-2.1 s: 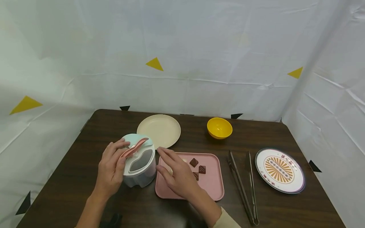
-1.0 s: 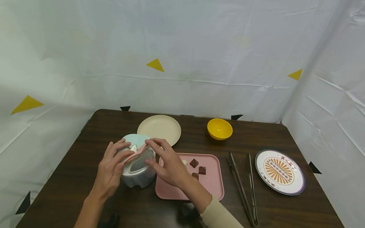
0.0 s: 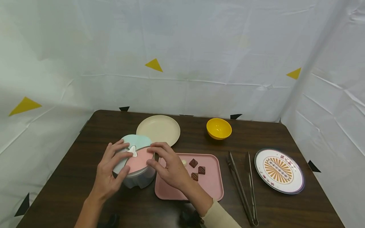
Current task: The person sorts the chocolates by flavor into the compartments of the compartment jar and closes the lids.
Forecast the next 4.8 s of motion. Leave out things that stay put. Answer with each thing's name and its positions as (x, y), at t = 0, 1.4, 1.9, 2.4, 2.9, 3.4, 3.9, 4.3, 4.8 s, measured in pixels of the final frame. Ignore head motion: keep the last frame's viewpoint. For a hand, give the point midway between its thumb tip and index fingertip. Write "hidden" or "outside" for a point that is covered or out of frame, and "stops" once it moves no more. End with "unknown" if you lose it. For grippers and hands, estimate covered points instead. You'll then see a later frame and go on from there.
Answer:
compartment jar with pastel lids: (137, 163) (137, 164) (134, 166) (133, 171) (133, 170) (135, 167) stops
left hand: (136, 159) (136, 159) (132, 160) (129, 172) (134, 173) (139, 169) (139, 168) (136, 164) (130, 158)
right hand: (150, 155) (150, 158) (144, 168) (149, 162) (150, 162) (151, 162) (153, 158) (153, 155) (154, 150)

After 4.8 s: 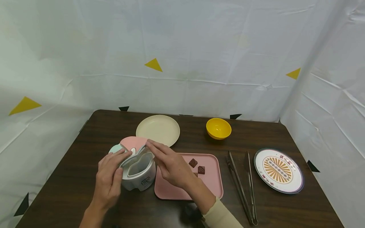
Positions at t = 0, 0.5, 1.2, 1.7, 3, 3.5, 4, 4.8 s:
metal tongs: (245, 186) (245, 186) (245, 186) (245, 186) (244, 185) (244, 185) (249, 178) (217, 178)
right hand: (154, 150) (152, 149) (153, 149) (177, 156) (243, 176) (243, 179) (247, 172) (221, 178)

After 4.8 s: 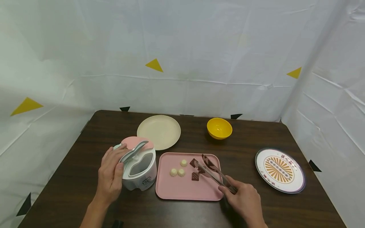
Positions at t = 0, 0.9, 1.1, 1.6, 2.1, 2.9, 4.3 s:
metal tongs: (218, 178) (220, 177) (220, 175) (207, 172) (176, 171) (167, 173) (213, 172)
dark square chocolate: (202, 170) (203, 167) (203, 165) (185, 157) (154, 160) hidden hidden
right hand: (222, 178) (223, 177) (223, 175) (211, 173) (184, 171) (173, 173) (214, 170)

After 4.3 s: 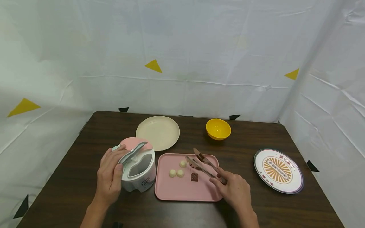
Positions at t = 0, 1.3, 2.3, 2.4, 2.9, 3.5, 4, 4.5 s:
metal tongs: (212, 172) (212, 170) (171, 173) (168, 173) (166, 174) (171, 173) (200, 170) (222, 180)
dark square chocolate: (193, 163) (193, 155) (146, 161) (144, 161) (141, 164) hidden hidden hidden
right hand: (213, 170) (214, 168) (178, 172) (177, 173) (173, 173) (177, 172) (202, 171) (224, 179)

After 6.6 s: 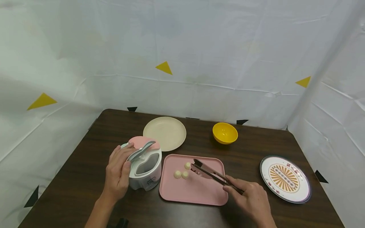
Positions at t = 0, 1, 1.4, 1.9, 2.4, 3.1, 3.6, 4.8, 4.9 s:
metal tongs: (219, 179) (179, 169) (176, 169) (178, 171) (201, 174) (247, 177) (254, 186) (249, 191) (249, 191)
dark square chocolate: (197, 167) (153, 160) (149, 161) hidden hidden hidden hidden hidden hidden
right hand: (223, 178) (188, 171) (184, 170) (185, 172) (204, 175) (246, 177) (254, 184) (248, 184) (247, 184)

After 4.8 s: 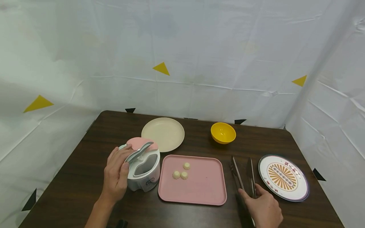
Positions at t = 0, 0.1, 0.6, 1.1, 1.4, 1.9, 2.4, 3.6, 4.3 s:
right hand: (246, 183) (246, 183) (245, 183) (246, 183) (249, 176) (199, 162) (162, 151) (156, 152) (155, 158)

